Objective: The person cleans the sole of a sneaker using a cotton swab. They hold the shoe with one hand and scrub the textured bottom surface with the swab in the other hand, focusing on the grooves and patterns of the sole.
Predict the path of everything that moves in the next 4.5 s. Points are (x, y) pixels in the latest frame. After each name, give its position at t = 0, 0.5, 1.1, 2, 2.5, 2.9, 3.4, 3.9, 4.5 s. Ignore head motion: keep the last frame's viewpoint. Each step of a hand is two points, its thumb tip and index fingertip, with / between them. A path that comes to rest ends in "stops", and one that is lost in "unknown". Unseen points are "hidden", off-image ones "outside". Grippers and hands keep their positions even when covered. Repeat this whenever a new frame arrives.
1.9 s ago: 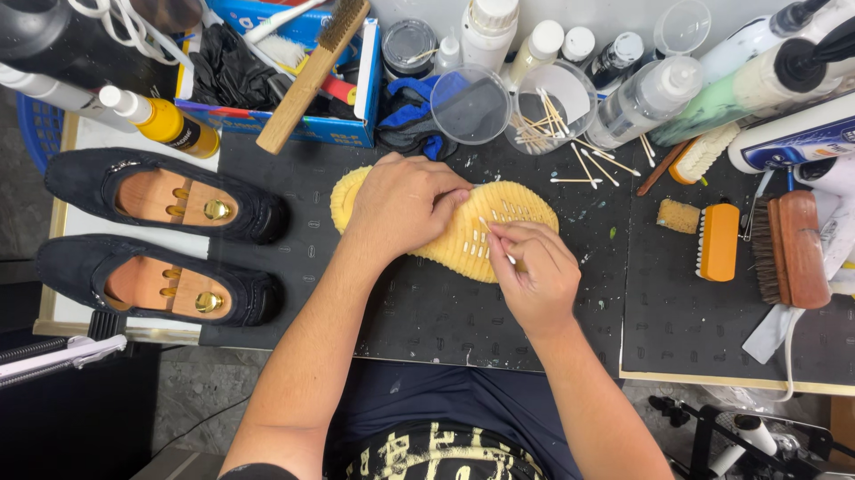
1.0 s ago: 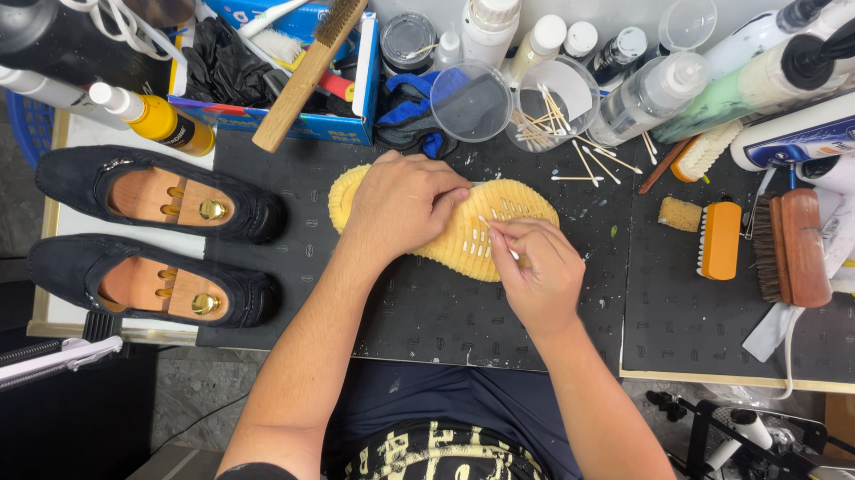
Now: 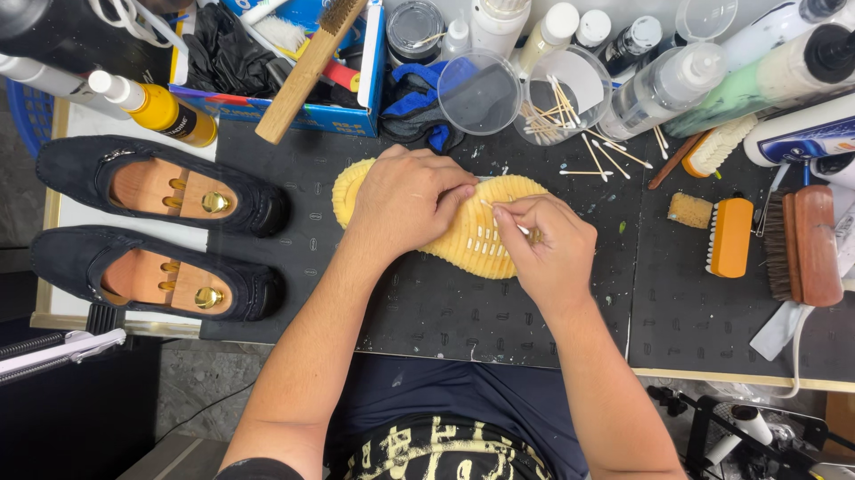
left hand: (469, 192)/(471, 189) (469, 192)/(469, 190) (469, 193)/(469, 193) (459, 271)/(476, 190) stops

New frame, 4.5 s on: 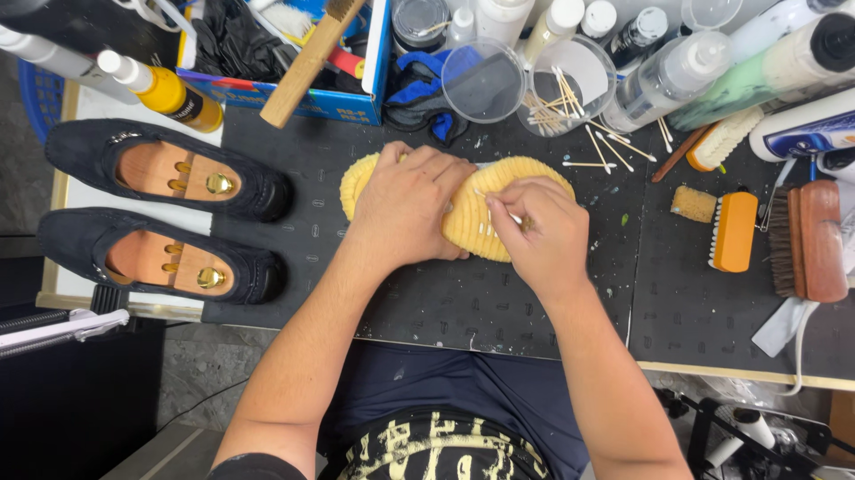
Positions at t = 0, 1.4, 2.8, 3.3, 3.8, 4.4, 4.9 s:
sneaker with yellow ribbed sole: (457, 205) (448, 194) (422, 206) (427, 219) stops
wooden cotton swab: (500, 207) (612, 229) (737, 102) (552, 255) (548, 249) stops
left hand: (458, 259)/(472, 171) (439, 246)/(430, 156) (463, 274)/(462, 147) (465, 280)/(469, 157) (468, 285)/(465, 168) (495, 287)/(481, 160) (495, 285)/(482, 163)
right hand: (492, 206)/(511, 217) (614, 233)/(618, 230) (727, 94)/(729, 96) (549, 252)/(546, 250) (543, 246)/(547, 245) (536, 247)/(543, 249) (537, 252)/(543, 252)

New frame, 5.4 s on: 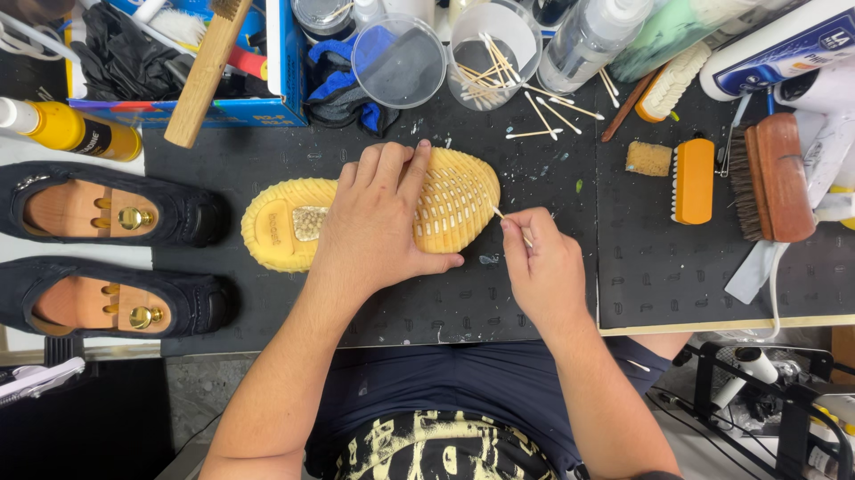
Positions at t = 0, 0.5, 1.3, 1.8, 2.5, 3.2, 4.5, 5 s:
wooden cotton swab: (514, 228) (511, 215) (512, 213) (516, 217) (510, 226) (509, 217) (508, 208) (508, 206)
left hand: (456, 269)/(421, 142) (457, 270)/(426, 140) (456, 272)/(423, 143) (453, 275)/(426, 139) (435, 284)/(440, 149) stops
right hand: (507, 221)/(513, 223) (504, 213)/(511, 215) (509, 212)/(511, 212) (510, 213)/(512, 215) (503, 226)/(506, 219) (501, 222)/(506, 214) (502, 206)/(502, 207) (499, 205)/(502, 205)

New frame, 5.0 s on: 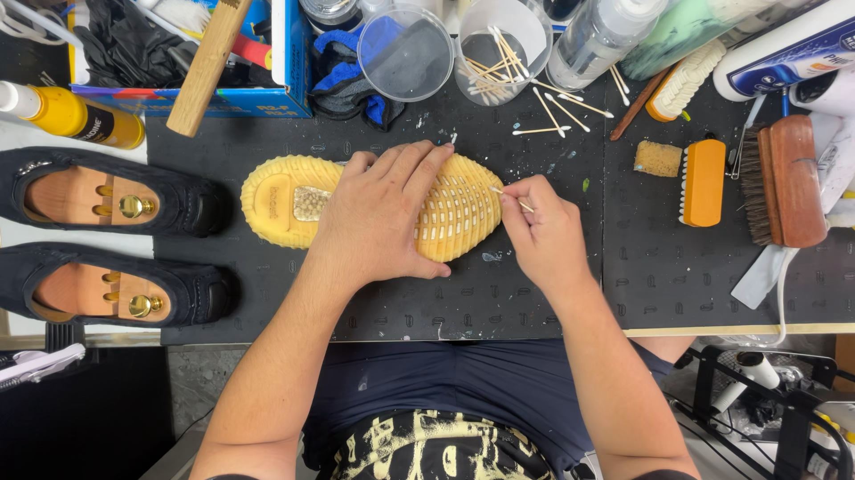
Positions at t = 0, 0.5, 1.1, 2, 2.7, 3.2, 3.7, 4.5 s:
wooden cotton swab: (513, 200) (511, 201) (511, 202) (507, 233) (509, 211) (507, 207) (507, 216) (565, 189)
left hand: (437, 278)/(443, 144) (438, 277)/(444, 144) (438, 277)/(444, 145) (452, 260)/(439, 129) (458, 243)/(429, 118) (457, 244)/(428, 119) (459, 243)/(430, 114) (462, 240)/(433, 112)
right hand: (504, 199)/(507, 199) (502, 199)/(504, 196) (504, 199)/(505, 196) (498, 229)/(503, 225) (500, 205)/(504, 203) (501, 202)/(503, 200) (500, 207)/(505, 207) (564, 193)/(568, 191)

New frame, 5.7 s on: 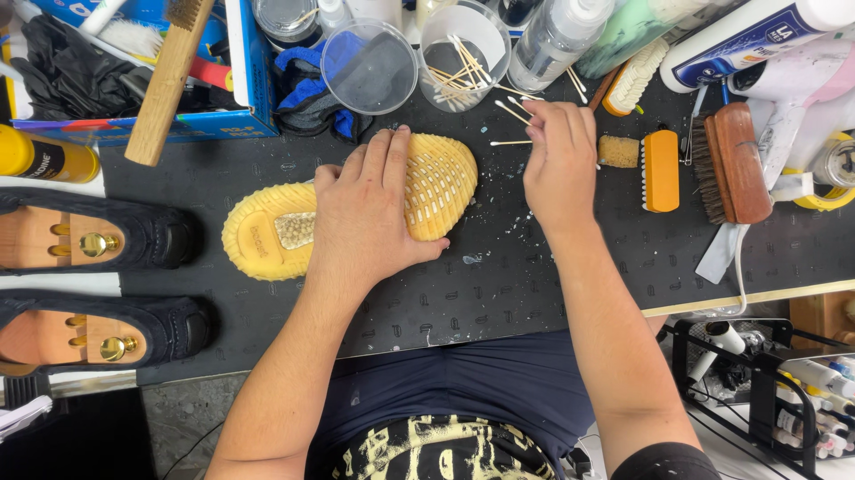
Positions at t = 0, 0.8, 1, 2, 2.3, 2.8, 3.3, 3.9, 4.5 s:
wooden cotton swab: (526, 111) (668, 31) (662, 2) (631, 4) outside outside outside stops
right hand: (534, 130)/(529, 115) (631, 41)/(638, 42) outside (602, 11)/outside (596, 25)/(633, 2) (597, 17)/(650, 4) (595, 7)/(658, 1) (593, 7)/outside (596, 6)/outside

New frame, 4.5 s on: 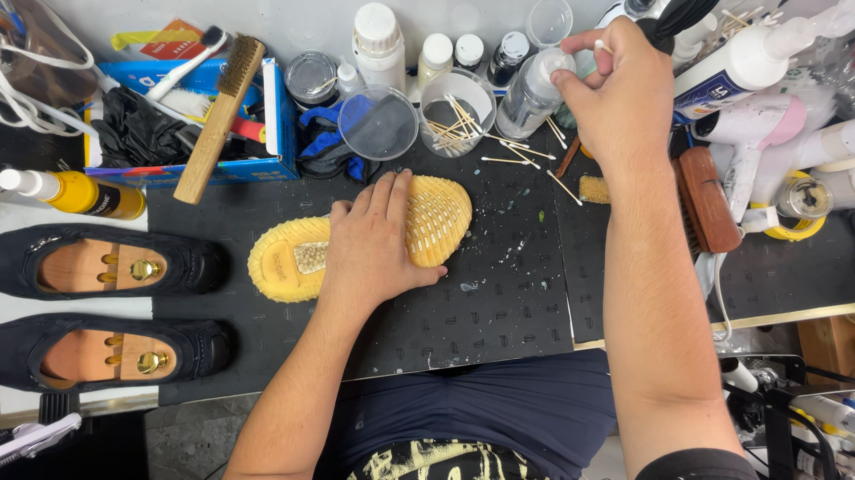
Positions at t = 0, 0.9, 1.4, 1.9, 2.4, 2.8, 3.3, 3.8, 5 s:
sneaker with yellow ribbed sole: (359, 240) (359, 241) (359, 246) (360, 240) (361, 239) (361, 242) (344, 228) (332, 232) (353, 240)
wooden cotton swab: (601, 47) (589, 75) (588, 102) (476, 246) (469, 256) (467, 253) (453, 240) (442, 247) (459, 245)
left hand: (438, 280)/(399, 170) (438, 279)/(399, 170) (436, 281)/(399, 173) (435, 278)/(399, 173) (437, 278)/(399, 173) (437, 281)/(399, 175) (422, 268)/(384, 158) (409, 274)/(373, 161) (431, 271)/(382, 169)
right hand: (560, 79)/(592, 72) (591, 75)/(602, 84) (592, 107)/(592, 104) (471, 244)/(473, 241) (462, 255)/(467, 256) (463, 254)/(467, 255) (446, 240)/(452, 240) (435, 245)/(441, 245) (454, 246)/(456, 241)

